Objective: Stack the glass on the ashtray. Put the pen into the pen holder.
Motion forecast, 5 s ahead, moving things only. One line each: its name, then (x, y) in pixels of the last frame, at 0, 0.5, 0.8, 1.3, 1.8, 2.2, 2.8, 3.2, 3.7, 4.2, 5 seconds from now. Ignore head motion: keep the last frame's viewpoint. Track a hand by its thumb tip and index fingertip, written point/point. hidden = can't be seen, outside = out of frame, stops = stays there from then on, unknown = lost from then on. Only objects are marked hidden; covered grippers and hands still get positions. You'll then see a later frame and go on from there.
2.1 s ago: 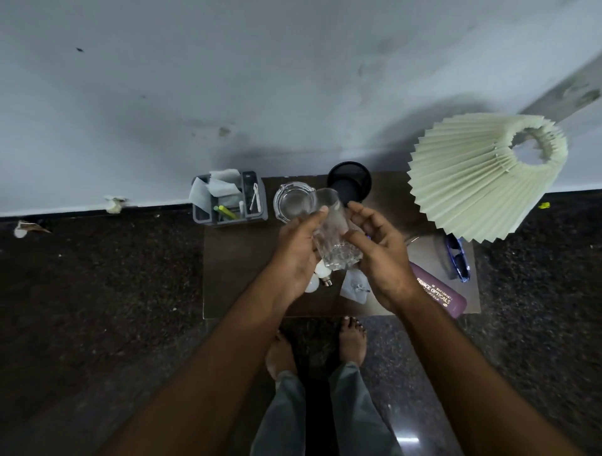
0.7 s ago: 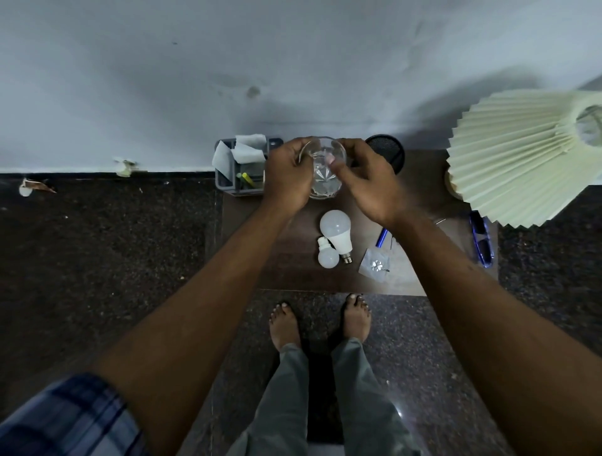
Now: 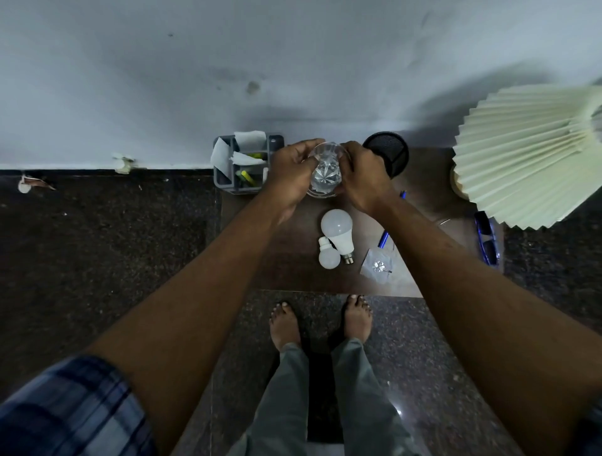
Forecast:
blue pen: (391, 222) (391, 222) (391, 222) (391, 222) (391, 222) (391, 222) (398, 208) (399, 207) (368, 237) (358, 233) (368, 231)
clear and blue pen cap: hidden hidden hidden hidden hidden (412, 232) (408, 219) (405, 210) (401, 198) (384, 194) (380, 197)
left hand: (316, 162)/(321, 148) (310, 161)/(317, 147) (309, 159)/(313, 140) (321, 159)/(320, 138) (390, 220)/(394, 207) (395, 229)/(400, 221) (397, 217)/(392, 216) (394, 217)/(397, 217) (367, 242)/(368, 238) (353, 241)/(350, 238) (375, 244)/(357, 238)
right hand: (342, 151)/(337, 157) (336, 151)/(331, 155) (335, 149)/(335, 151) (370, 158)/(379, 146) (413, 218)/(416, 210) (428, 232)/(425, 231) (417, 226)/(412, 222) (407, 221)/(410, 229) (419, 194)/(414, 195) (399, 186)/(397, 186) (392, 187)/(364, 193)

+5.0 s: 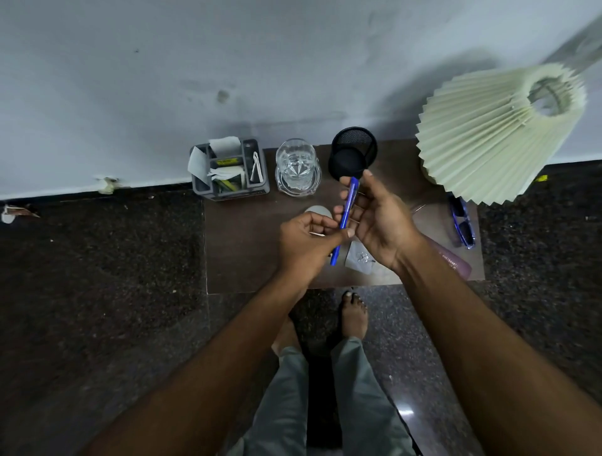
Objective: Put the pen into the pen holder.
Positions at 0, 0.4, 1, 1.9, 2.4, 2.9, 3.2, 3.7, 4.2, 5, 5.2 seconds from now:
blue pen: (344, 221) (360, 213) (373, 143) (355, 136) (352, 142) stops
clear and blue pen cap: (353, 188) (369, 179) (384, 117) (357, 123) stops
thin blue pen refill: (374, 215) (374, 215) (374, 215) (374, 215) (374, 215) (370, 209) (376, 197) (366, 134) (346, 142) hidden hidden
left hand: (351, 232)/(334, 229) (355, 237)/(345, 231) (363, 180)/(360, 171) (360, 145)/(373, 141) (366, 212)/(372, 207) (366, 209)/(374, 213) (364, 206)/(376, 203) (348, 171)/(351, 161) (345, 200)/(346, 190) (373, 227)/(379, 223) (383, 240)/(388, 235)
right hand: (361, 176)/(337, 185) (368, 168)/(356, 172) (373, 125)/(363, 127) (361, 139)/(362, 143) (377, 201)/(379, 200) (370, 197)/(375, 204) (381, 186)/(378, 188) (372, 130)/(373, 116) (353, 136)/(353, 132) (388, 203)/(388, 200) (404, 219)/(406, 215)

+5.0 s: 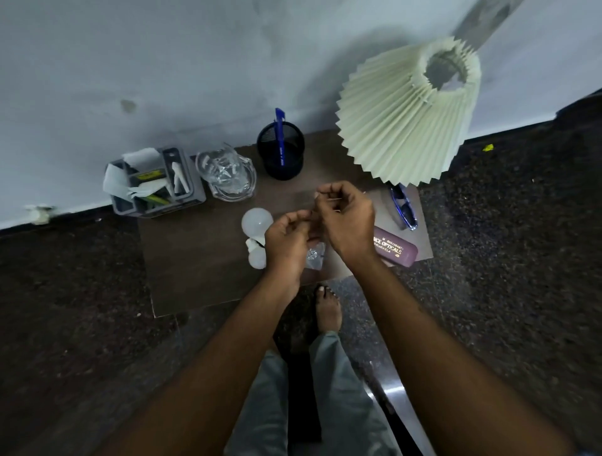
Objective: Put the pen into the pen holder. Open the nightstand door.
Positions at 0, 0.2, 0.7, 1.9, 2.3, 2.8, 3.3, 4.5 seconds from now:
dark brown nightstand door: hidden hidden hidden (233, 295) (233, 295) (236, 291) (232, 282) (232, 281)
dark brown nightstand door: hidden hidden hidden (358, 272) (358, 272) (358, 284) (355, 282) (362, 297)
left hand: (308, 224)/(314, 218) (322, 235)/(327, 229) (345, 240)/(348, 233) (275, 304)/(276, 304) (279, 289)/(284, 293) (280, 301)/(283, 296) (281, 295)/(286, 294) (292, 331)/(282, 327)
right hand: (320, 197)/(319, 193) (339, 210)/(339, 206) (374, 222)/(377, 219) (315, 298)/(320, 302) (312, 284)/(313, 287) (308, 291)/(313, 297) (313, 281)/(317, 294) (320, 328)/(327, 313)

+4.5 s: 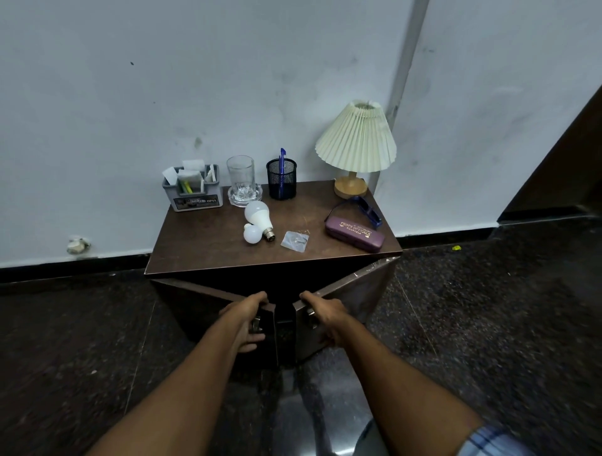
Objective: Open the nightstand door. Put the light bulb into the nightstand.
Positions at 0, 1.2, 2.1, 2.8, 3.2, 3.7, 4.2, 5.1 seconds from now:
dark brown nightstand door: (216, 320) (162, 348) (152, 354) (130, 352) stops
dark brown nightstand door: (346, 308) (392, 326) (403, 331) (404, 306) stops
small white light bulb: (252, 234) (252, 234) (252, 234) (252, 234) (252, 234) (250, 234) (246, 236) (228, 308)
left hand: (270, 294)/(260, 310) (139, 411)/(140, 419) (155, 361)/(154, 351) (218, 299)/(221, 292) (234, 254)/(234, 248) (243, 225)/(241, 218) (235, 231)/(234, 228) (211, 304)/(214, 301)
right hand: (298, 292)/(309, 310) (395, 361)/(390, 363) (377, 312)/(377, 311) (284, 286)/(288, 287) (259, 256)/(269, 247) (245, 242)/(250, 224) (250, 246)/(243, 230) (227, 312)/(236, 297)

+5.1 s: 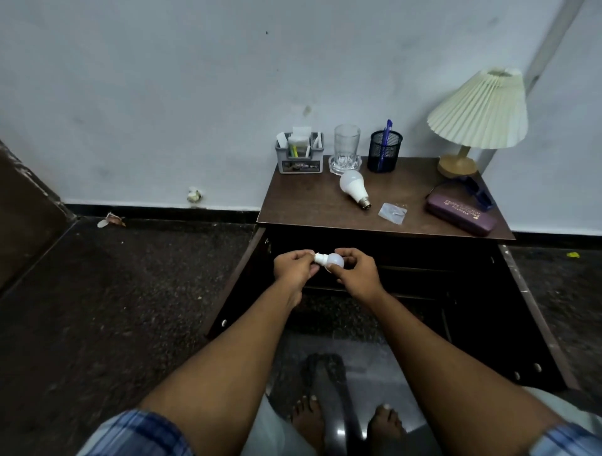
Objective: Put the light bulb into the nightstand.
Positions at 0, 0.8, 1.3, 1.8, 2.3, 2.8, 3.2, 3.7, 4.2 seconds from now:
small white light bulb: (330, 261) (300, 237) stops
large white light bulb: (355, 187) (355, 187) (355, 187) (355, 187) (355, 187) (355, 187) (351, 186) (351, 184) (336, 200)
left hand: (313, 256)/(315, 254) (293, 255)/(296, 248) unknown
right hand: (326, 265)/(334, 255) (309, 244)/(315, 247) (290, 255)/(297, 263) unknown

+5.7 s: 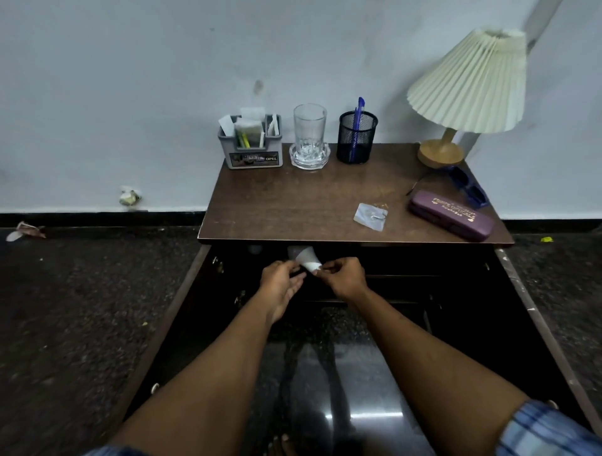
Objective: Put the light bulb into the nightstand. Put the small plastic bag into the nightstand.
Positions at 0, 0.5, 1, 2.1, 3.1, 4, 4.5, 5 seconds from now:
large white light bulb: (306, 258) hidden hidden (292, 254) stops
small clear plastic bag: (371, 216) (371, 216) (371, 216) (371, 216) (371, 216) (364, 219) (348, 286) (349, 279)
left hand: (297, 265)/(298, 263) (293, 261)/(296, 259) (293, 257)/(293, 256) (332, 297)/(332, 292) (357, 218)/(355, 219) (352, 219)/(354, 215) (331, 287)/(334, 285) (333, 284)/(332, 278)
right hand: (312, 274)/(320, 274) (313, 253)/(318, 251) (315, 251)/(320, 249) (359, 285)/(366, 281) (395, 209)/(394, 213) (378, 220)/(381, 220) (368, 286)/(367, 284) (361, 283)/(363, 283)

